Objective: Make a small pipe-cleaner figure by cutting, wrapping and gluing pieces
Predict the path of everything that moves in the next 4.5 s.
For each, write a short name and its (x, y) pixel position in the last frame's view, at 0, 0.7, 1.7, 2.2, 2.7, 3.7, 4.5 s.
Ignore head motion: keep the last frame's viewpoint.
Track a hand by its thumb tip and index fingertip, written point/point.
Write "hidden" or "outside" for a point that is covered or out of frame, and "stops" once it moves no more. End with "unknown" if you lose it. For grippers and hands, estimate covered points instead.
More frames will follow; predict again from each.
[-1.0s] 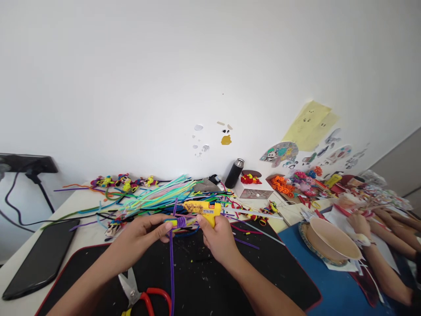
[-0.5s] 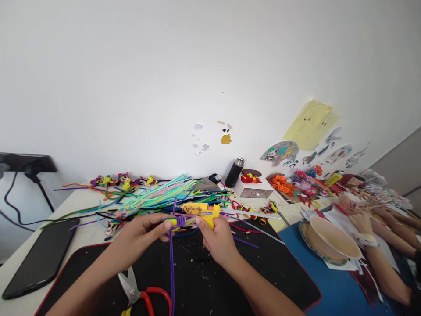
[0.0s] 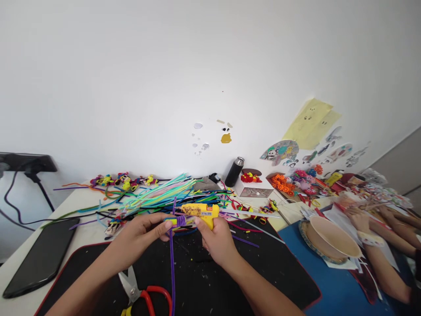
yellow hot glue gun: (203, 212) (199, 227) (172, 250) (175, 250) (170, 255) stops
purple-wrapped pipe-cleaner figure: (180, 221) (163, 210) (163, 209) (166, 211) (169, 214) (185, 229) (189, 231)
left hand: (175, 221)/(176, 233) (158, 211)/(161, 217) (155, 210)/(158, 221) (157, 213)/(161, 222) (164, 215)/(162, 230) (179, 222)/(185, 234) (182, 227)/(188, 235)
right hand: (194, 217)/(199, 230) (196, 228)/(195, 241) (181, 240)/(166, 261) (178, 241)/(174, 265) (179, 249)/(188, 264) (186, 227)/(187, 228) (191, 222)/(190, 226)

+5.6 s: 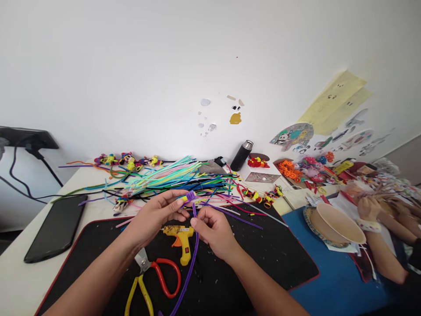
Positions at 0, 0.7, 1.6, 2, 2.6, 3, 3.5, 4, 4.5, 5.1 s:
purple-wrapped pipe-cleaner figure: (190, 197) (191, 197) (193, 202) (195, 206) (196, 206) stops
left hand: (188, 200)/(190, 193) (187, 198)/(190, 193) (193, 208)/(193, 198) (194, 211)/(195, 200) (195, 206)/(196, 200) (197, 207)/(195, 201) (196, 206)/(196, 202) (197, 207)/(196, 203) stops

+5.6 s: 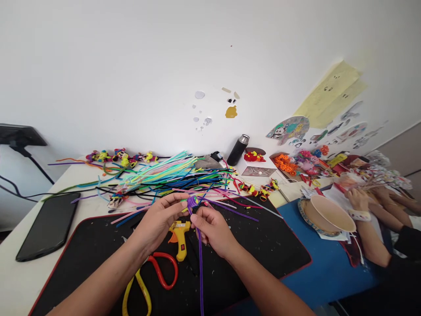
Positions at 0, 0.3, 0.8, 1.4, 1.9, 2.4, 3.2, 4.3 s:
purple-wrapped pipe-cleaner figure: (191, 202) (191, 202) (190, 203) (192, 207) (192, 212) (193, 212) (199, 206) (198, 205)
left hand: (191, 202)/(190, 198) (190, 202)/(190, 197) (188, 201)/(189, 197) (191, 206)/(192, 201) (192, 209)/(194, 204) (194, 208)/(196, 208) (188, 197)/(188, 199) (194, 212)/(193, 204)
right hand: (190, 214)/(195, 226) (191, 212)/(197, 224) (191, 210)/(198, 221) (190, 213)/(195, 213) (190, 217)/(189, 216) (194, 214)/(192, 216) (200, 208)/(199, 211) (198, 209)/(198, 211)

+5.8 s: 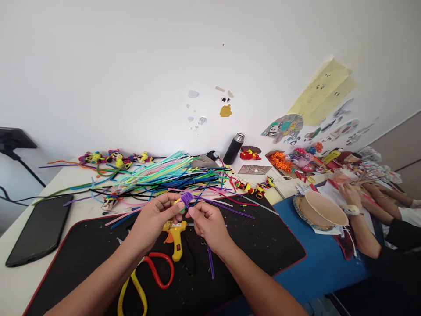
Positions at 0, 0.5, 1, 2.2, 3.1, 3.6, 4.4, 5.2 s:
purple-wrapped pipe-cleaner figure: (187, 199) (188, 200) (188, 200) (192, 203) (193, 204) (194, 204) (192, 208) (191, 206)
left hand: (188, 203)/(184, 202) (188, 206)/(187, 203) (188, 203)/(187, 203) (190, 207)/(188, 210) (191, 208)/(188, 218) (193, 205)/(191, 223) (193, 208)/(186, 213) (193, 207)/(186, 213)
right hand: (189, 208)/(189, 218) (190, 207)/(190, 217) (192, 206)/(190, 216) (192, 208)/(192, 219) (193, 210)/(193, 208) (195, 207)/(196, 211) (192, 211)/(197, 217) (190, 209)/(195, 216)

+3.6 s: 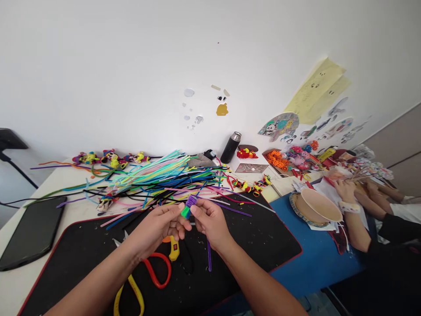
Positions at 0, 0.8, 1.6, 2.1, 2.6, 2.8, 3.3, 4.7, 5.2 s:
purple-wrapped pipe-cleaner figure: (190, 203) (188, 207) (187, 205) (184, 205) (181, 203) (182, 203) (182, 202) (186, 206) (187, 207)
left hand: (188, 204)/(187, 222) (189, 207)/(182, 212) (188, 206)/(182, 212) (188, 205)/(180, 210) (184, 202)/(178, 207) (184, 202)/(178, 207) (185, 202)/(179, 207) (189, 207)/(185, 210) (189, 206)/(191, 207)

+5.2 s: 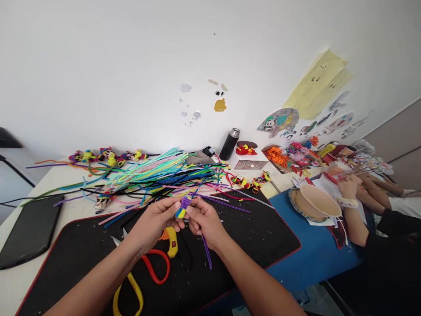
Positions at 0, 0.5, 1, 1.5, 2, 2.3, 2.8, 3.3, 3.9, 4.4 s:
left hand: (187, 203)/(189, 204) (186, 200)/(182, 207) (187, 206)/(180, 204) (184, 203)/(180, 198) (183, 203)/(176, 199) (184, 202)/(173, 201) (185, 201)/(175, 202) stops
right hand: (187, 208)/(186, 208) (188, 203)/(192, 206) (185, 206)/(189, 208) (184, 207)/(188, 213) stops

